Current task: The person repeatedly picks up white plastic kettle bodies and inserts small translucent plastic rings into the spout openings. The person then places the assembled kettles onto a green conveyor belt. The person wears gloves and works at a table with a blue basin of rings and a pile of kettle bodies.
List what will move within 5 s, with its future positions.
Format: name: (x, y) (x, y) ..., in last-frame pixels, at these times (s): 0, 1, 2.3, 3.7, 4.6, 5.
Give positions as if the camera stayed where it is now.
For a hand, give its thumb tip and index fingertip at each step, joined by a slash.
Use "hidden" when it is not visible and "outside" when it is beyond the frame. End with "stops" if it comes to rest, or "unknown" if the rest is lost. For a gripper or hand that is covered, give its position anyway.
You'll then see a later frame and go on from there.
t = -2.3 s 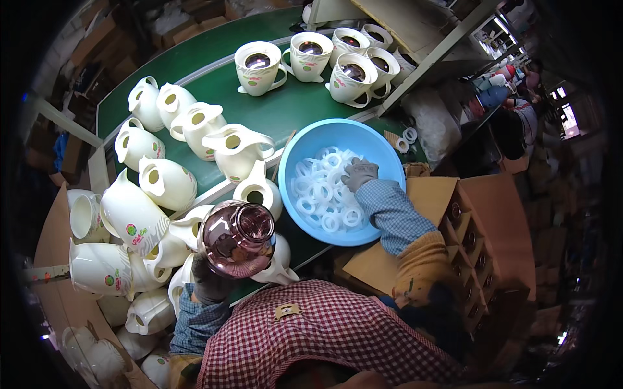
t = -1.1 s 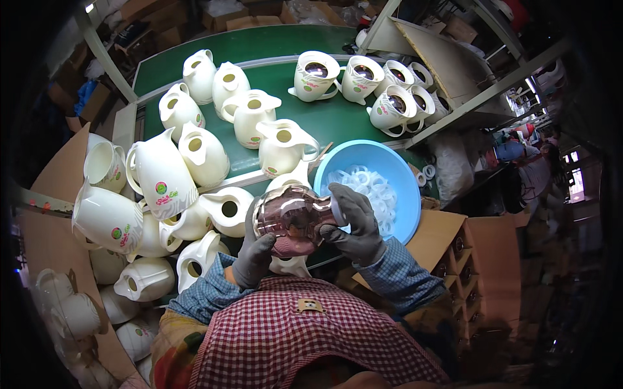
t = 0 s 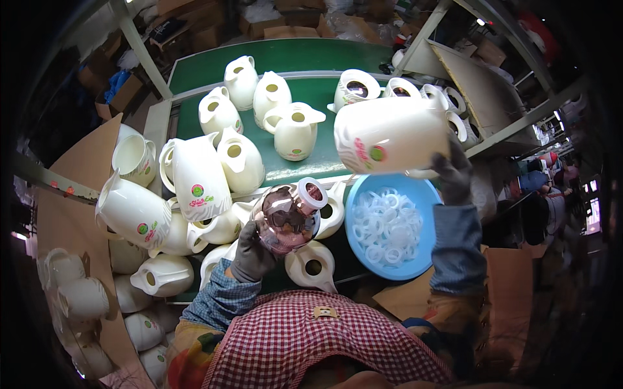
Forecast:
white plastic kettle body: (391, 134) (333, 265) (343, 253) (396, 129) stops
shiny glass flask liner: (288, 216) (359, 264) (365, 253) (398, 124) stops
shiny glass flask liner: hidden (454, 301) (454, 301) (454, 301) (453, 305) (411, 279)
left hand: (252, 220)/(282, 200) (326, 262)/(330, 227) (340, 252)/(345, 222) (388, 136)/(396, 126) (346, 284)/(362, 271) (348, 283)/(372, 255)
right hand: (430, 158)/(432, 133) (364, 308)/(399, 242) (368, 294)/(400, 231) (352, 276)/(351, 245) (451, 307)/(464, 293) (430, 310)/(454, 276)

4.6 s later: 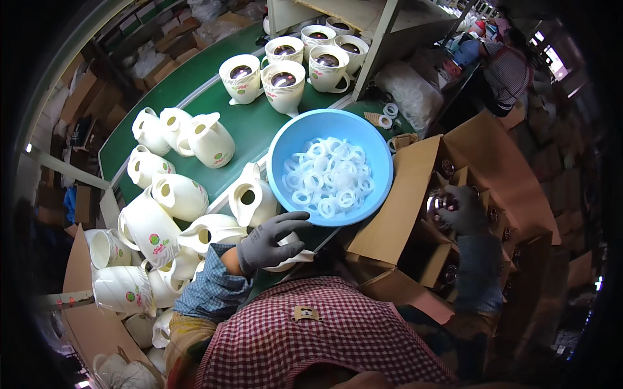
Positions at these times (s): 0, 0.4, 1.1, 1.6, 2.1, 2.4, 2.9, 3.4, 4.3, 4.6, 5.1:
white plastic kettle body: (210, 141) (210, 141) (210, 141) (210, 141) (210, 141) (210, 141) (210, 141) (211, 144) (245, 229) (253, 243) (250, 250)
shiny glass flask liner: (443, 207) (341, 209) (236, 237) (248, 219) (253, 226) (232, 228) (198, 221) (182, 223) (241, 231) (271, 234) (271, 240)
translucent plastic ring: hidden hidden hidden (266, 191) (272, 205) (236, 208) (189, 194) (189, 200) hidden hidden hidden
left hand: (301, 249)/(309, 228) (283, 247)/(305, 208) (198, 255)/(225, 226) (214, 229)/(248, 206) (220, 232)/(254, 212) (205, 239)/(235, 213) (174, 235)/(201, 209) (163, 249)/(186, 219) (200, 240)/(223, 215) (216, 244)/(236, 218) (230, 239)/(247, 213)
right hand: (442, 211)/(447, 190) (383, 231)/(378, 180) (339, 165)/(334, 159) (284, 208)/(273, 199) (278, 233)/(261, 185) (255, 244)/(219, 196) (203, 222)/(176, 189) (218, 148)/(219, 129) (296, 247)/(284, 222) (293, 266)/(276, 239) (298, 270)/(286, 202)

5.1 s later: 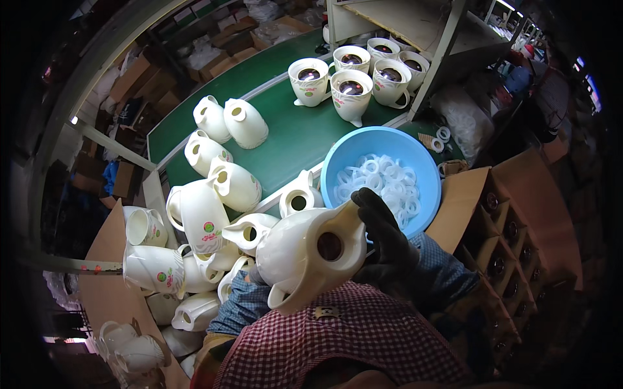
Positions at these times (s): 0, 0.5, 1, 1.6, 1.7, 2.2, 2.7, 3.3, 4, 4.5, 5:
white plastic kettle body: (307, 253) (305, 239) (250, 71) (268, 99) (270, 98) (275, 96) stops
white plastic kettle body: (245, 124) (245, 124) (245, 124) (245, 124) (245, 124) (248, 139) (290, 158) (284, 157) stops
shiny glass flask liner: (330, 246) (325, 237) (238, 67) (266, 93) (268, 93) (273, 90) stops
shiny glass flask liner: hidden hidden hidden hidden hidden hidden hidden (496, 233) (279, 252) (298, 244) (310, 248)
translucent plastic ring: hidden hidden hidden hidden hidden hidden hidden hidden hidden (377, 186) (325, 235)
left hand: (284, 238)/(303, 216) (266, 247)/(282, 226) (252, 97)/(249, 85) (271, 111)/(271, 98) (263, 106)/(259, 95) (238, 129)/(239, 129) (274, 167)/(280, 163) (343, 281)/(359, 248) (244, 261)/(266, 240) (265, 253)/(286, 236) (274, 246)/(307, 235)
right hand: (350, 278)/(353, 213) (343, 270)/(346, 214) (353, 234)/(343, 204) (348, 242)/(340, 214) (348, 244)/(339, 215) (341, 237)/(331, 213) (495, 253)/(496, 247) (503, 259)/(519, 232) (361, 206)/(371, 197) (379, 198)/(375, 187) (341, 256)/(328, 232)

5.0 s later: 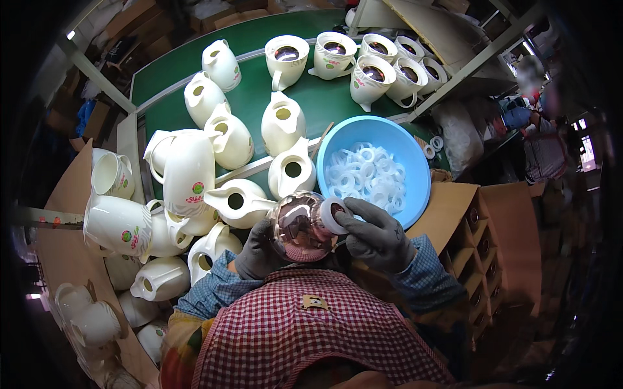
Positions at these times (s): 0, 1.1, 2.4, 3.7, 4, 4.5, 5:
white plastic kettle body: (282, 124) (282, 124) (314, 195) (314, 194) (303, 140) (334, 87) (335, 88)
shiny glass flask liner: (305, 226) (295, 203) hidden (352, 198) (345, 131) (338, 80) (337, 83)
translucent plastic ring: (335, 215) (317, 177) hidden hidden hidden hidden hidden
left hand: (267, 217)/(302, 210) (256, 197)/(295, 190) (261, 214)/(273, 191) (275, 223)/(290, 182) (255, 159)/(258, 138) (326, 104)/(332, 98) (323, 97)/(339, 88)
right hand: (346, 239)/(340, 212) (325, 219)/(324, 158) (368, 230)/(376, 182) (348, 237)/(377, 185) (355, 220)/(383, 170) (342, 238)/(333, 205) (373, 234)/(372, 202)

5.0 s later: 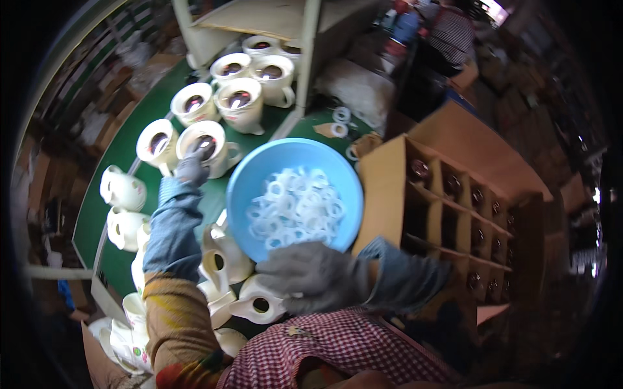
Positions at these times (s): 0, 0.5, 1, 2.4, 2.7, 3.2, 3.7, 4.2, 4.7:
shiny glass flask liner: (419, 172) (416, 164) (308, 246) (218, 320) (218, 320) (214, 320) (216, 322) (217, 320) hidden
left hand: (203, 168)/(209, 147) (233, 257)/(231, 236) (250, 325)/(247, 270) (200, 342)/(209, 312) stops
right hand: (294, 301)/(270, 277) (410, 169)/(412, 151) (361, 247)/(346, 197) (254, 204)/(258, 194) (256, 214)/(258, 205) (286, 197)/(289, 189) (298, 196)/(298, 193) (275, 211)/(276, 197) (260, 207)/(257, 189)

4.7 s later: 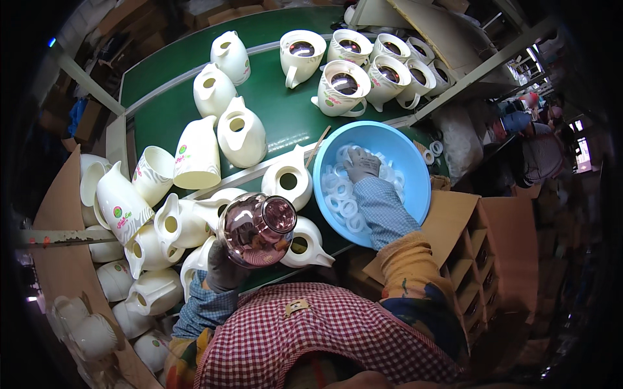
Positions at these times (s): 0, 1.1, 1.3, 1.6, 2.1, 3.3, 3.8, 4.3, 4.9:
white plastic kettle body: (214, 90) (214, 90) (214, 90) (214, 90) (214, 90) (214, 90) (214, 90) (215, 95) (176, 116)
shiny glass flask liner: hidden (261, 229) (258, 228) (267, 219) (263, 222) (283, 241) (248, 213) (190, 220) (198, 223)
translucent plastic ring: hidden hidden (341, 159) (298, 179) (295, 216) (293, 214) (272, 187) (205, 211) (214, 227)
right hand: (343, 166)/(348, 150) (339, 173)/(343, 166) (341, 158)/(341, 157) (313, 189)/(305, 180) (293, 244)/(294, 218) (298, 250)/(274, 211) (279, 194)/(263, 141) (207, 107)/(221, 70) (188, 77)/(197, 55)

